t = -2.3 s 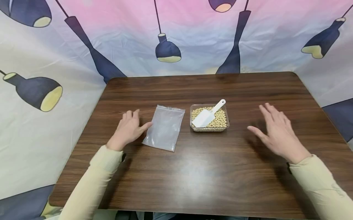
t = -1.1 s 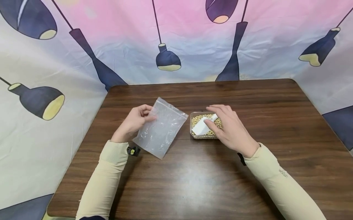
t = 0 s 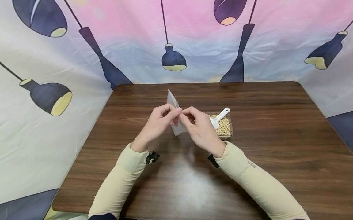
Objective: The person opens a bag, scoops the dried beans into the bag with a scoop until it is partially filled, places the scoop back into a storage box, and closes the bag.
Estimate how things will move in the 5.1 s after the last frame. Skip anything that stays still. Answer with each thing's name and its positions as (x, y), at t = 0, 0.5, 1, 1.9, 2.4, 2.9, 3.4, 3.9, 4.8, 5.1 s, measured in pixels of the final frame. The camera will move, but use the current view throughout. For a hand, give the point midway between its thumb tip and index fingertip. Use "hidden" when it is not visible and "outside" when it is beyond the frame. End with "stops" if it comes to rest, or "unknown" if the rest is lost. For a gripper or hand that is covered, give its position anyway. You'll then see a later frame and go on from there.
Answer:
clear plastic zip bag: (175, 113) (180, 118) (183, 119) (183, 119) (184, 113) (184, 111) (184, 111) (184, 111) (185, 115) (185, 114)
left hand: (174, 114) (174, 112) (176, 112) (175, 113) (168, 111) (180, 109) (180, 108) (179, 108) (184, 110) (185, 108)
right hand: (174, 115) (176, 111) (179, 111) (182, 112) (190, 110) (187, 108) (186, 120) (189, 113) (214, 97) (232, 100)

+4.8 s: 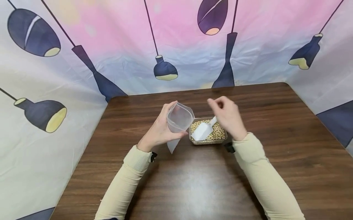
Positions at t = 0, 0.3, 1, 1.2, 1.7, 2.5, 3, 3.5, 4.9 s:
white plastic scoop: (206, 129) (206, 129) (205, 128) (206, 128) (212, 120) (214, 115) (214, 118) (218, 118) (213, 123)
right hand: (205, 103) (223, 105) (216, 114) (216, 114) (218, 102) (217, 97) (213, 102) (215, 101) (221, 114)

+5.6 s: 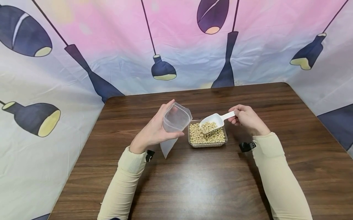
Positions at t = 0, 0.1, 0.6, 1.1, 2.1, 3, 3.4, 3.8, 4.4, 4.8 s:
white plastic scoop: (216, 121) (216, 119) (217, 105) (205, 107) (202, 109) (225, 121) (224, 126) (218, 128) (213, 128) (215, 126)
right hand: (228, 111) (230, 109) (232, 98) (223, 98) (221, 98) (232, 102) (231, 111) (225, 115) (221, 119) (224, 116)

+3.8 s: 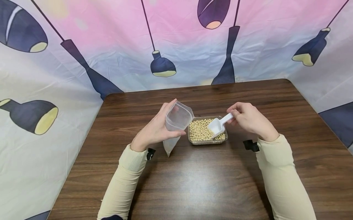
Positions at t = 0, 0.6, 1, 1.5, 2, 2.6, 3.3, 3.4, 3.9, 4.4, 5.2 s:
white plastic scoop: (218, 125) (213, 125) (215, 123) (218, 113) (210, 102) (204, 102) (211, 100) (217, 101) (225, 119) (221, 122) (218, 124)
right hand: (226, 112) (221, 116) (225, 113) (233, 103) (229, 94) (223, 95) (231, 90) (233, 91) (227, 106) (227, 109) (226, 114)

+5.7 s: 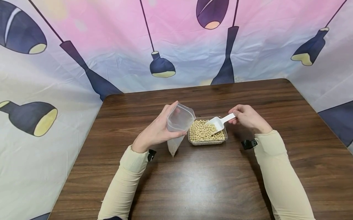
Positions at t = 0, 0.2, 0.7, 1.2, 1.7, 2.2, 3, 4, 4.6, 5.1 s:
white plastic scoop: (218, 123) (216, 125) (217, 123) (217, 121) (219, 112) (217, 102) (206, 105) (204, 105) (205, 104) (210, 102)
right hand: (227, 113) (224, 115) (225, 113) (227, 111) (232, 105) (234, 94) (225, 95) (224, 95) (224, 95) (232, 91)

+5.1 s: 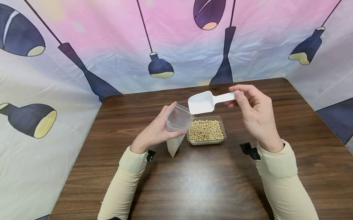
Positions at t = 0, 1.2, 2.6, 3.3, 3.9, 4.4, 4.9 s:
white plastic scoop: (208, 101) (217, 125) (216, 129) (220, 118) (208, 105) (199, 103) (199, 103)
left hand: (176, 117) (176, 117) (170, 121) stops
right hand: (230, 90) (224, 115) (228, 125) (235, 116) (227, 99) (219, 94) (218, 93)

